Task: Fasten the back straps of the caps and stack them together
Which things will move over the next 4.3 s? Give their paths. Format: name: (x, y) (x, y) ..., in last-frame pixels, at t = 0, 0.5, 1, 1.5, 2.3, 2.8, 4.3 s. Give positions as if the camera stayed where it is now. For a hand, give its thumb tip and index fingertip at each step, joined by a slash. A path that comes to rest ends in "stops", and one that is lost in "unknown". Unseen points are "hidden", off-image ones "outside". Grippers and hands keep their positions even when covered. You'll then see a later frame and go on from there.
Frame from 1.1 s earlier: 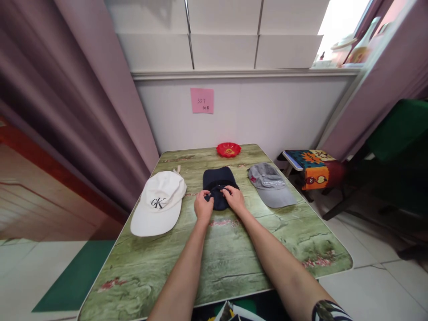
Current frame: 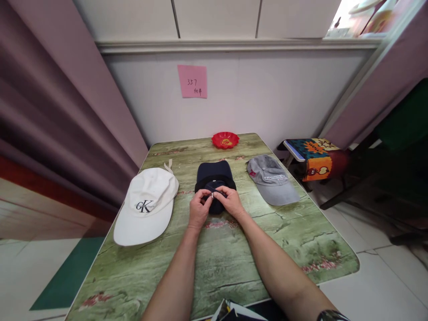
right hand: (214, 194)/(214, 194) (217, 192)/(217, 195) (218, 189)/(216, 192) (225, 186)/(220, 184) (216, 190)/(215, 193) (214, 193)/(213, 195) (214, 193)/(213, 196)

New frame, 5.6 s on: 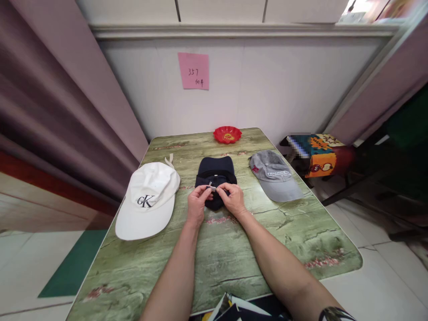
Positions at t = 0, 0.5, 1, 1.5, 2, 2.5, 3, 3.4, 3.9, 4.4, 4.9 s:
left hand: (211, 190)/(210, 188) (204, 187)/(203, 187) (211, 189)/(209, 188) (196, 185)/(194, 186) (205, 187)/(202, 187) (214, 191)/(212, 189) (214, 192)/(215, 183) (212, 192)/(216, 190) (214, 192)/(214, 193) stops
right hand: (217, 188)/(217, 192) (220, 188)/(219, 192) (220, 188)/(218, 193) (219, 193)/(220, 180) (226, 186)/(225, 175) (216, 191)/(216, 188) (217, 190)/(216, 190) (217, 191)/(216, 191) (227, 185)/(224, 188) stops

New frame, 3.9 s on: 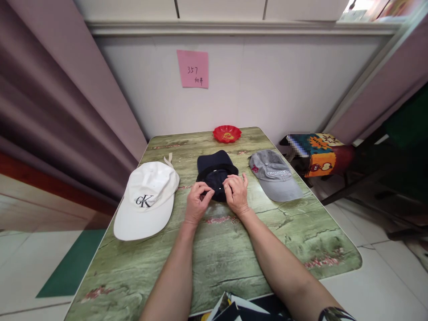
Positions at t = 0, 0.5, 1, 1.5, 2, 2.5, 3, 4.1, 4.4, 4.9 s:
left hand: (213, 191)/(214, 193) (213, 193)/(213, 194) (213, 192)/(213, 195) (196, 186)/(196, 188) (209, 189)/(204, 185) (212, 189)/(209, 189) (212, 190)/(209, 190) (209, 193)/(208, 188) (212, 193)/(211, 193) (209, 192)/(210, 187)
right hand: (226, 185)/(224, 187) (226, 184)/(225, 188) (225, 184)/(225, 188) (214, 194)/(218, 183) (214, 191)/(213, 186) (213, 192)/(211, 185) (212, 192)/(212, 188) (222, 185)/(222, 187) (217, 190)/(217, 191) (217, 191)/(218, 192)

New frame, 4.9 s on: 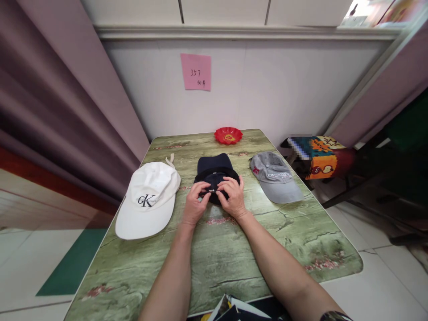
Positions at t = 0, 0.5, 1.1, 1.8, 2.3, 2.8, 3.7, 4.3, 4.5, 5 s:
navy blue baseball cap: (216, 177) (216, 178) (218, 176) (217, 176) (217, 175) (217, 177) (214, 180) (210, 181) (213, 187) (209, 192)
left hand: (210, 192)/(211, 188) (211, 191)/(206, 188) (212, 191)/(209, 193) (212, 191)/(209, 194) (212, 191)/(208, 193) (213, 192)/(210, 190) (205, 189)/(204, 191) (196, 191)/(198, 189) (200, 189)/(199, 194) (165, 187)/(189, 179)
right hand: (218, 192)/(218, 193) (219, 189)/(219, 191) (214, 192)/(215, 187) (214, 192)/(214, 189) (214, 193)/(213, 190) (220, 188)/(219, 189) (226, 185)/(225, 189) (230, 189)/(223, 185) (231, 188)/(226, 184) (234, 169)/(230, 168)

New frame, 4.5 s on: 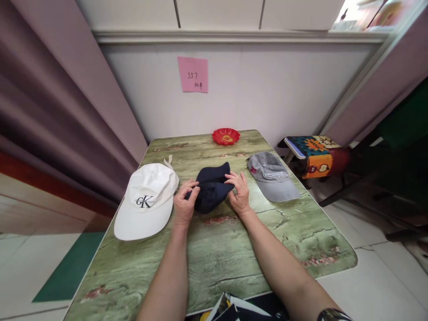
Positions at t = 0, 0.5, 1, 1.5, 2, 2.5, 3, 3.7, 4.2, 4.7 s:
navy blue baseball cap: (211, 187) (207, 192) (199, 197) (229, 180) (275, 166) (277, 168) (275, 173) (270, 163) stops
left hand: (198, 189)/(197, 194) (164, 187)/(187, 179) unknown
right hand: (229, 188)/(224, 184) (231, 168)/(227, 168) (228, 189)/(224, 189) (254, 192)/(252, 186) (294, 181)/(296, 180) (295, 185)/(297, 184) (288, 197)/(289, 203) (281, 184)/(277, 192) (248, 184)/(249, 192) (242, 181)/(243, 186)

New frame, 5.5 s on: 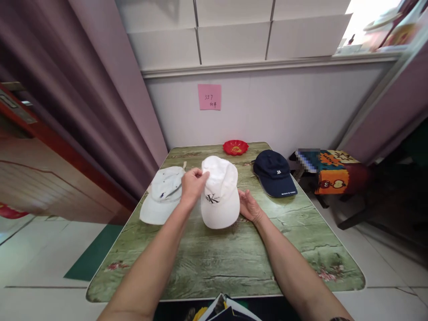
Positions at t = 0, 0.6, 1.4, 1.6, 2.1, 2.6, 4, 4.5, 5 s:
white CK baseball cap: (219, 192) (235, 205) (232, 216) (229, 210) (233, 185) (225, 192) (221, 196) stops
left hand: (209, 173)/(205, 179) (213, 189)/(221, 197) (202, 189)/(214, 186) (202, 183)/(207, 179) (220, 167)/(222, 165) (204, 192)/(205, 190) (208, 196)/(209, 187) (207, 196)/(207, 193) (207, 196)/(208, 193)
right hand: (245, 189)/(229, 190) (251, 186)/(234, 187) (251, 191)/(240, 189) (252, 194)/(246, 187) (248, 186)/(250, 179) (251, 189)/(246, 187) unknown

